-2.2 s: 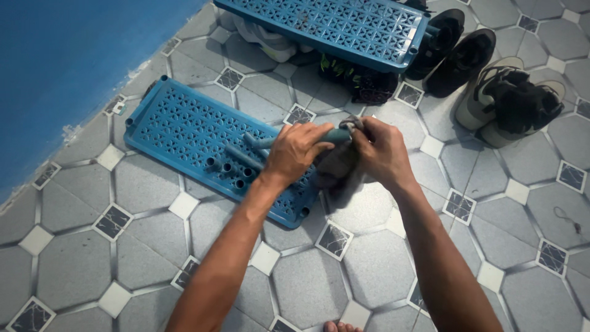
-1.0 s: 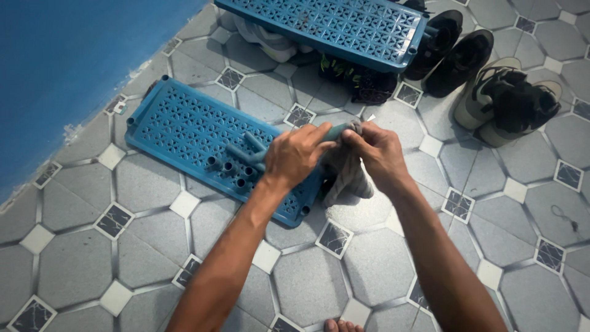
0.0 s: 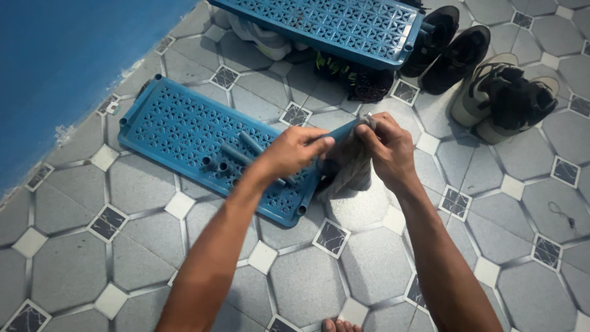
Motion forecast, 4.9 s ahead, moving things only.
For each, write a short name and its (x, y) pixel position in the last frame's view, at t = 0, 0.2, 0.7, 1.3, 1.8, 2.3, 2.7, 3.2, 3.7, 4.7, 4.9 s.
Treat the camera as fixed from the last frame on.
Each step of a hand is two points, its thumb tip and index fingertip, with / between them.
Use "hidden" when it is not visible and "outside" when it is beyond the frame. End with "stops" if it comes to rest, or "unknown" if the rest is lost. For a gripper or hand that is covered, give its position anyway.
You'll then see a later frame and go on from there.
teal plastic tube: (319, 146) (318, 150) (320, 147) (318, 142) (321, 142) (320, 143) (321, 146) (326, 142) (327, 141) (343, 140) (335, 134)
gray striped cloth: (348, 166) (349, 169) (349, 167) (346, 165) (347, 162) (345, 166) (346, 168) (342, 180) (342, 172) stops
left hand: (332, 141)/(327, 150) (328, 145)/(330, 147) (330, 144)/(327, 158) (329, 146)/(324, 137) (321, 136)/(329, 155) (330, 144)/(326, 128) (329, 150)/(324, 133) (321, 146)/(321, 136) (330, 145)/(324, 137) (328, 130)/(329, 128) (343, 128)/(340, 117)
right hand: (359, 130)/(356, 133) (352, 141)/(349, 138) (354, 136)/(350, 131) (355, 129)/(351, 126) (362, 137)/(355, 128) (359, 134)/(351, 117) (361, 139)/(354, 122) (346, 150)/(337, 129) (352, 148)/(343, 125) (343, 137)/(341, 139) (330, 139)/(341, 129)

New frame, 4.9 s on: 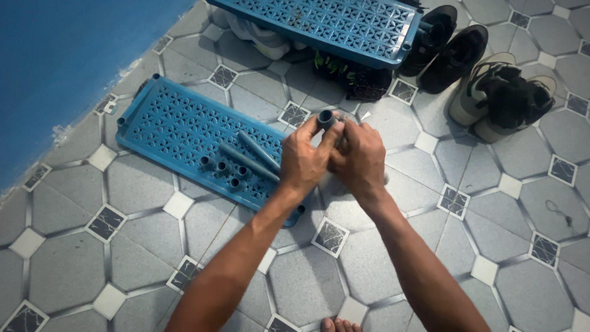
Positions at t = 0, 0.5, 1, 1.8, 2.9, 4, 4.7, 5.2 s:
teal plastic tube: (332, 134) (328, 135) (304, 140) (302, 109) (280, 157) (266, 173) stops
gray striped cloth: (339, 173) (337, 175) (332, 198) (341, 193) (341, 195) (358, 123) (348, 117) (353, 173)
blue perforated plastic shelf: (316, 12) (316, 12) (316, 12) (316, 12) (316, 12) (310, 1) (316, 9) (262, 66)
left hand: (340, 127)/(337, 116) (320, 118)/(330, 114) (280, 113)/(304, 112) (299, 104)/(318, 105) (284, 146)/(251, 119) (290, 125)/(276, 106) (285, 114)/(275, 106) (236, 105)/(241, 95)
right hand: (327, 139)/(338, 129) (325, 146)/(335, 143) (318, 179)/(324, 184) (327, 165)/(331, 171) (331, 153)/(332, 143) (391, 45)/(385, 53) (393, 63)/(384, 70) (391, 139)/(383, 149)

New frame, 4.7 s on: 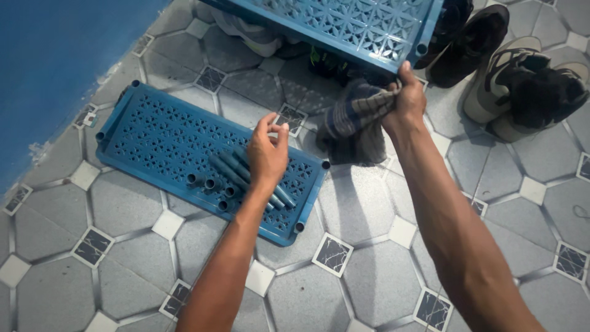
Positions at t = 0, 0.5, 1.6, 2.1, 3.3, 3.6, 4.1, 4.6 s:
gray striped cloth: (356, 123) (363, 188) (450, 220) (436, 230) (411, 231) (403, 233) (367, 231) (385, 217)
blue perforated plastic shelf: (318, 4) (257, 87) (263, 109) (259, 119) (259, 120) (267, 117) (260, 113) (259, 116)
left hand: (286, 126)/(275, 116) (229, 126)/(236, 109) (257, 158)/(254, 147) (247, 163)/(246, 151) (255, 174)/(256, 157) (269, 180)/(270, 162) (262, 169)/(265, 154) (262, 178)/(262, 164)
right hand: (407, 62)/(397, 70) (406, 151)/(397, 162) (513, 178)/(522, 143) (382, 203)/(369, 190) (363, 214)/(360, 199) (358, 206)/(353, 192) (314, 203)/(306, 183) (373, 196)/(364, 182)

